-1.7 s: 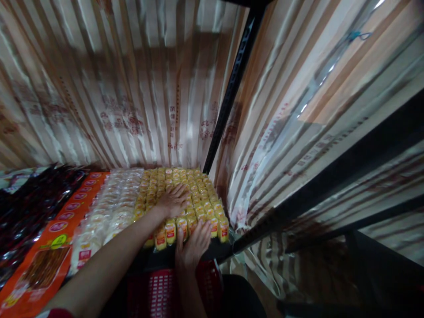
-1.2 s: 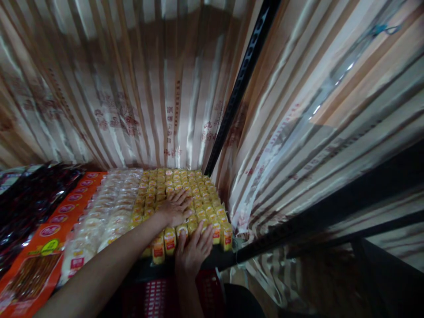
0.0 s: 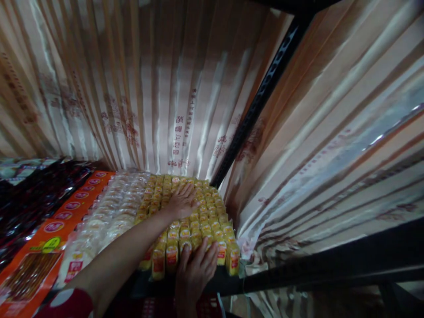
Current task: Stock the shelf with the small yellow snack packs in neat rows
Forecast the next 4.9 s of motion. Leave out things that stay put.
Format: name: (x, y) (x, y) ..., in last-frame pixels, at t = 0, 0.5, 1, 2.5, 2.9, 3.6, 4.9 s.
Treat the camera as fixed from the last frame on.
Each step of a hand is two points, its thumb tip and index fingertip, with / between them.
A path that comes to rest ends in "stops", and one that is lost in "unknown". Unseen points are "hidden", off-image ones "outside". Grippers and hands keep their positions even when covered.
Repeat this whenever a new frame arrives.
left hand: (199, 203)/(197, 191) (194, 199)/(192, 188) (174, 260)/(181, 241) (170, 304)/(184, 275) (170, 304)/(184, 275) stops
right hand: (187, 248)/(208, 238) (187, 248)/(208, 238) (195, 254)/(212, 243) (150, 217)/(155, 200) (144, 216)/(149, 201) (149, 201)/(155, 190) (165, 181)/(172, 175)

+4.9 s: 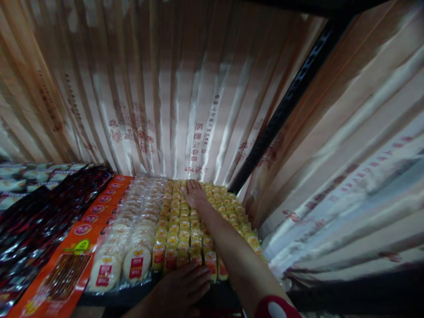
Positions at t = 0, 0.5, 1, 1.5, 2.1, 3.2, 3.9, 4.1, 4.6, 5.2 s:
left hand: (198, 313)/(211, 285) (199, 313)/(210, 284) (200, 311)/(210, 284) (202, 313)/(211, 285) (201, 313)/(211, 286) (199, 315)/(209, 288) outside/(183, 296) (174, 317)/(184, 291) (173, 306)/(184, 283) (175, 302)/(186, 281)
right hand: (183, 186)/(188, 180) (178, 187)/(183, 179) (183, 185)/(189, 179) (189, 188)/(195, 182) (197, 190)/(203, 185) (231, 221)/(228, 204) outside/(198, 290) (199, 315)/(192, 283) (201, 316)/(192, 281) (209, 313)/(202, 278)

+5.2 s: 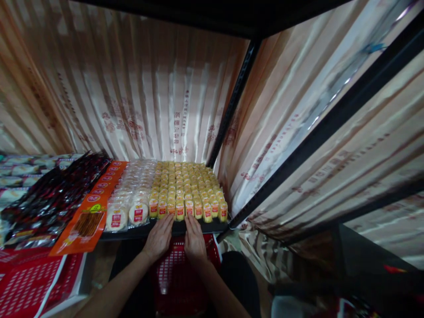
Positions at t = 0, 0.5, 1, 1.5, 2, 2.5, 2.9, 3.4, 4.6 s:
left hand: (168, 230)/(175, 220) (177, 236)/(184, 226) (192, 232)/(201, 222) (197, 230)/(207, 219) (201, 231)/(208, 220) (205, 231)/(209, 219) (196, 236)/(201, 223) (167, 235)/(174, 219) (134, 233)/(142, 218)
right hand: (190, 234)/(185, 217) (202, 234)/(203, 216) (206, 231)/(206, 213) (208, 231)/(207, 214) (216, 227)/(223, 212) (215, 225)/(219, 210) (205, 236)/(205, 220) (192, 234)/(188, 217) (168, 246)/(163, 230)

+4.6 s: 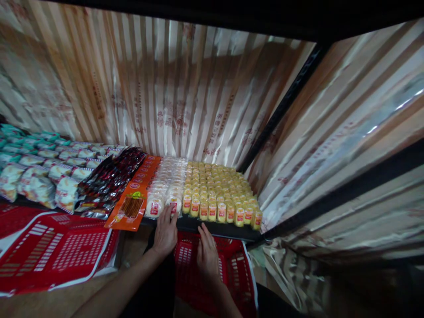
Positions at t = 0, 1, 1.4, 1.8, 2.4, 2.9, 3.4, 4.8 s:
left hand: (172, 225)/(179, 212) (166, 207)/(170, 199) (165, 203)/(170, 196) (163, 190)/(168, 182) (168, 190)/(172, 183) (148, 206)/(155, 199) (150, 210)/(157, 206) (157, 184)/(159, 179)
right hand: (202, 244)/(199, 227) (173, 227)/(171, 208) (172, 217)/(175, 204) (172, 210)/(179, 200) (170, 203)/(181, 196) (170, 203)/(181, 196) (156, 213)/(163, 203) (160, 210)/(165, 200)

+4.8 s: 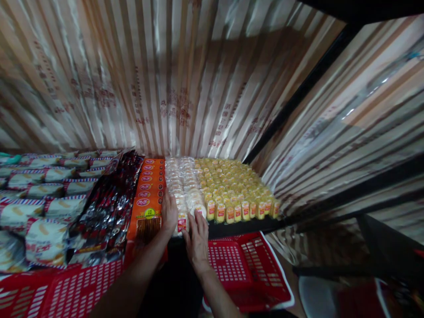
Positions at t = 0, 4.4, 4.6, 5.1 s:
left hand: (171, 198)/(170, 190) (164, 157)/(167, 159) (163, 172)/(164, 170) (155, 217)/(158, 208)
right hand: (185, 230)/(188, 216) (175, 222)/(178, 205) (177, 221)/(179, 205) (183, 221)/(184, 205)

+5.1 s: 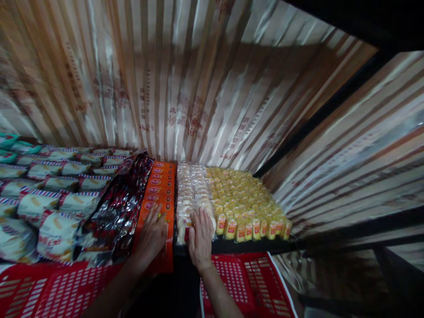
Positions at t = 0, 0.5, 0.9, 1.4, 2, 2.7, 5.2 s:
left hand: (164, 222)/(167, 212) (161, 226)/(162, 213) (159, 228)/(160, 213) (161, 227)/(162, 211) (163, 227)/(162, 211) (167, 225)/(162, 211) outside
right hand: (192, 229)/(194, 213) (152, 202)/(155, 187) (149, 189)/(153, 179) (149, 188)/(152, 180) (151, 187)/(152, 179) (227, 281)/(221, 263) outside

